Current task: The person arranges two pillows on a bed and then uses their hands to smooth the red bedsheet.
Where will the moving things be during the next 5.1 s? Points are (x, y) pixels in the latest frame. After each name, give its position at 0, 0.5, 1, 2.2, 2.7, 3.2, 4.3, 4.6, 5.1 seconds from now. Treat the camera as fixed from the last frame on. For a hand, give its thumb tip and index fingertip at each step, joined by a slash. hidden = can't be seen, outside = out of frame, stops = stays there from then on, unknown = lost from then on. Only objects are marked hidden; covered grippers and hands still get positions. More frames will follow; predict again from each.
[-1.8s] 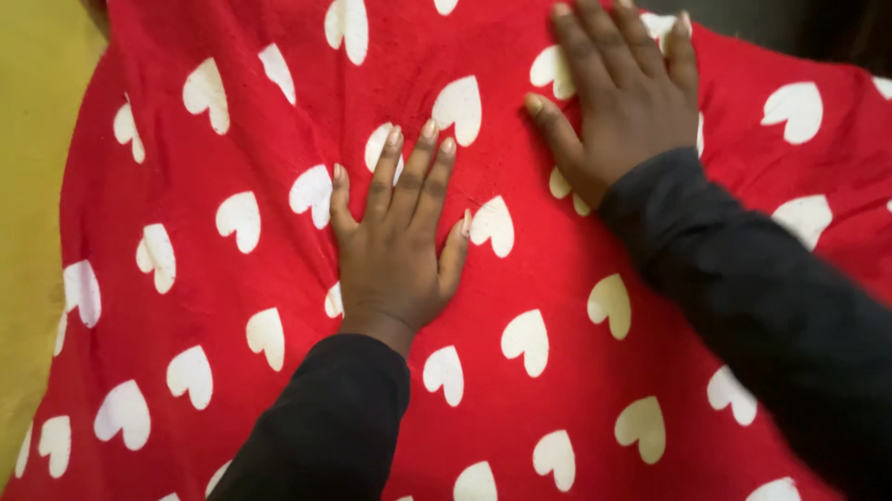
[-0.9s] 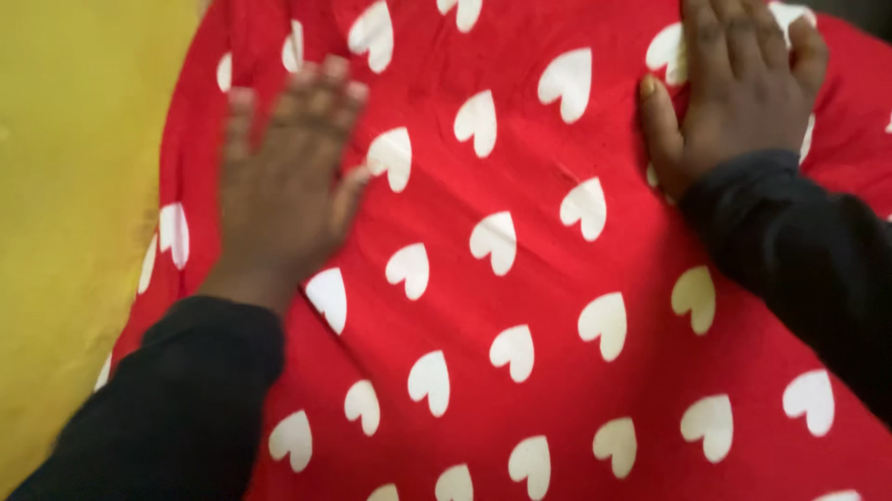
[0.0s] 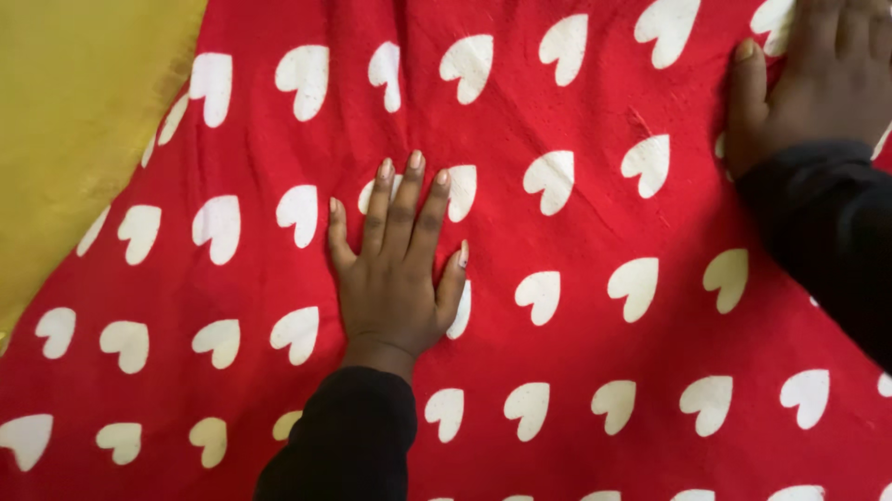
red bedsheet with white hearts: (516, 264) (486, 334) (510, 360) (530, 421) (530, 390) (472, 413) (373, 392) (399, 398) (451, 414)
left hand: (461, 250)/(442, 174) (458, 249)/(446, 176) (465, 236)/(446, 171) (530, 358)/(519, 300) (530, 351)/(514, 295) (492, 355)/(490, 294) (284, 317)/(234, 276) (292, 316)/(242, 278) (432, 346)/(405, 289)
right hand: (762, 73)/outside (467, 271)/(497, 195) (660, 305)/(742, 250) (577, 359)/(630, 296) (693, 290)/(807, 266) (453, 296)/(495, 230) (442, 301)/(484, 232) (433, 300)/(476, 232) (469, 324)/(506, 250)

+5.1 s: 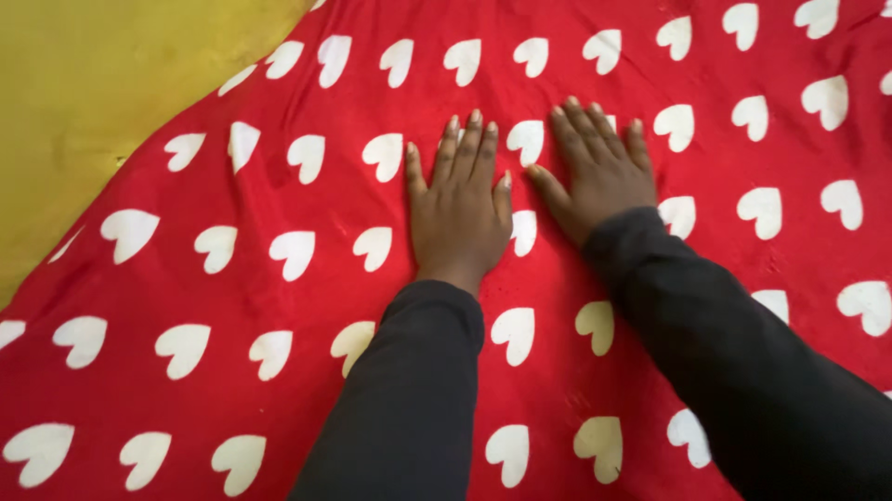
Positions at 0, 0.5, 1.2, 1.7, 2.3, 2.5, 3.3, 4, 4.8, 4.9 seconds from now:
red bedsheet with white hearts: (516, 271) (537, 282) (527, 284) (524, 292) (537, 292) (536, 289) (626, 319) (759, 380) stops
left hand: (508, 176)/(488, 124) (506, 184)/(486, 128) (506, 179)/(490, 128) (508, 181)/(491, 129) (506, 182)/(491, 131) (502, 181)/(490, 131) (827, 305)/(825, 234) (824, 300)/(817, 236) stops
right hand: (536, 169)/(566, 106) (733, 173)/(799, 130) (773, 218)/(841, 176) (565, 227)/(593, 160) (773, 229)/(839, 178) (861, 265)/outside (849, 264)/outside outside outside outside

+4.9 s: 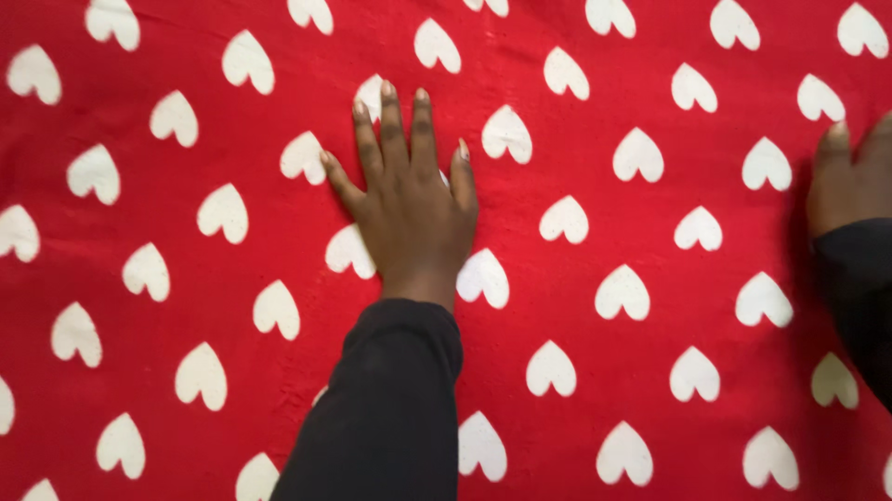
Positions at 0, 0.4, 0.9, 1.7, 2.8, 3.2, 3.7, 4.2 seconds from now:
red bedsheet with white hearts: (488, 244) (488, 238) (500, 202) (594, 183) (592, 193) (579, 155) (585, 194) (718, 250)
left hand: (460, 155)/(418, 99) (458, 156)/(419, 97) (457, 158)/(418, 102) (742, 162)/(725, 100) (747, 163)/(724, 100) (740, 177)/(718, 103) (739, 169)/(719, 103) (724, 172)/(710, 107)
right hand: (819, 132)/(881, 112) (491, 182)/(479, 109) (792, 181)/(864, 125) (779, 182)/(854, 124) stops

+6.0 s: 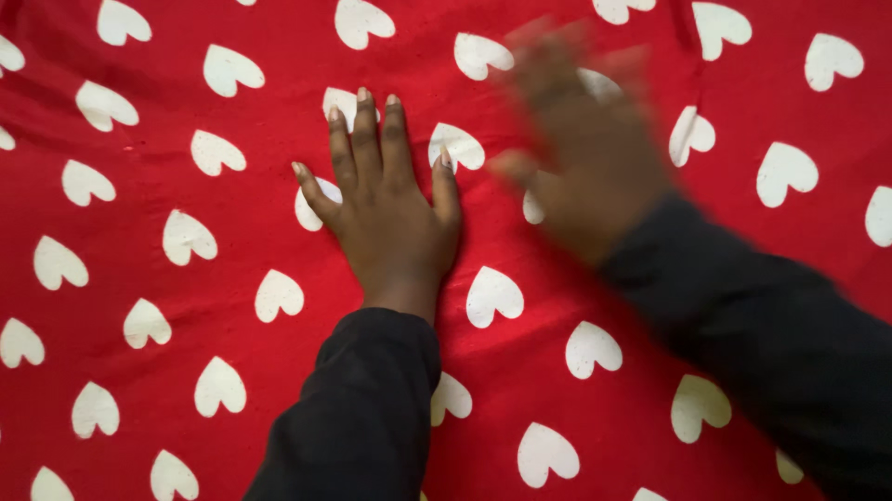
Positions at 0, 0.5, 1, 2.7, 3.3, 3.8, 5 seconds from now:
red bedsheet with white hearts: (474, 250) (465, 259) (466, 266) (183, 394) (112, 465) outside outside
left hand: (440, 159)/(389, 106) (438, 158)/(388, 106) (437, 156)/(388, 103) (57, 482)/outside (61, 479)/outside (61, 482)/outside (40, 499)/outside

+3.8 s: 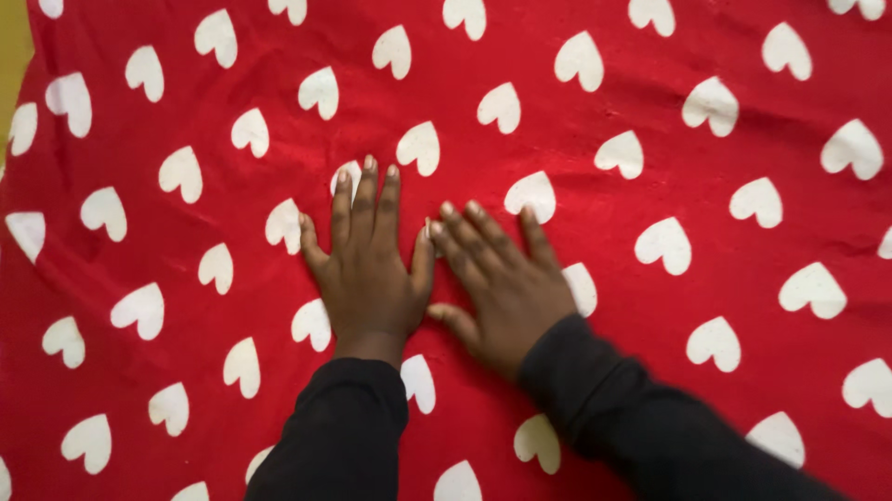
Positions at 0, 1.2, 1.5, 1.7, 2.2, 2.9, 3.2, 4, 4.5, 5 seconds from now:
red bedsheet with white hearts: (446, 271) (330, 305) (343, 323) (307, 350) (274, 344) (305, 348) (268, 342) (216, 308) (255, 320) (175, 379)
left hand: (426, 231)/(392, 175) (417, 234)/(383, 175) (297, 281)/(256, 220) (174, 341)/(128, 282) (53, 384)/outside (206, 291)/(153, 236) outside outside outside outside
right hand: (437, 303)/(449, 215) (448, 217)/(462, 151) (454, 214)/(467, 146) (460, 214)/(473, 149) (455, 212)/(468, 146) (459, 211)/(469, 153) (470, 217)/(480, 153) (82, 492)/(66, 405) (167, 458)/(107, 402) (265, 247)/(272, 167)

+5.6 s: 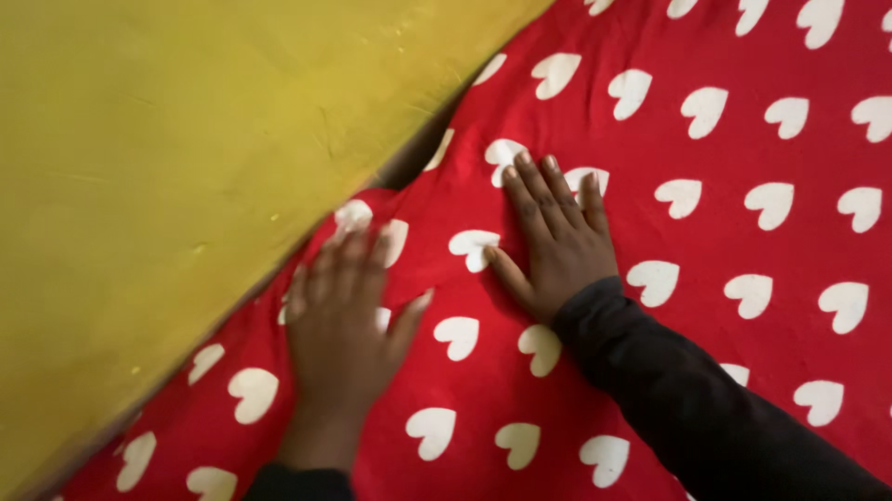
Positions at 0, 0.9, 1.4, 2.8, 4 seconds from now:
red bedsheet with white hearts: (620, 285) (665, 308) (782, 388) (869, 445) outside
left hand: (418, 294)/(382, 230) (327, 256)/(320, 240) (395, 256)/(368, 233) (824, 356)/(839, 294) (849, 363)/(870, 300)
right hand: (489, 250)/(514, 169) (501, 249)/(541, 177) (822, 386)/outside outside outside

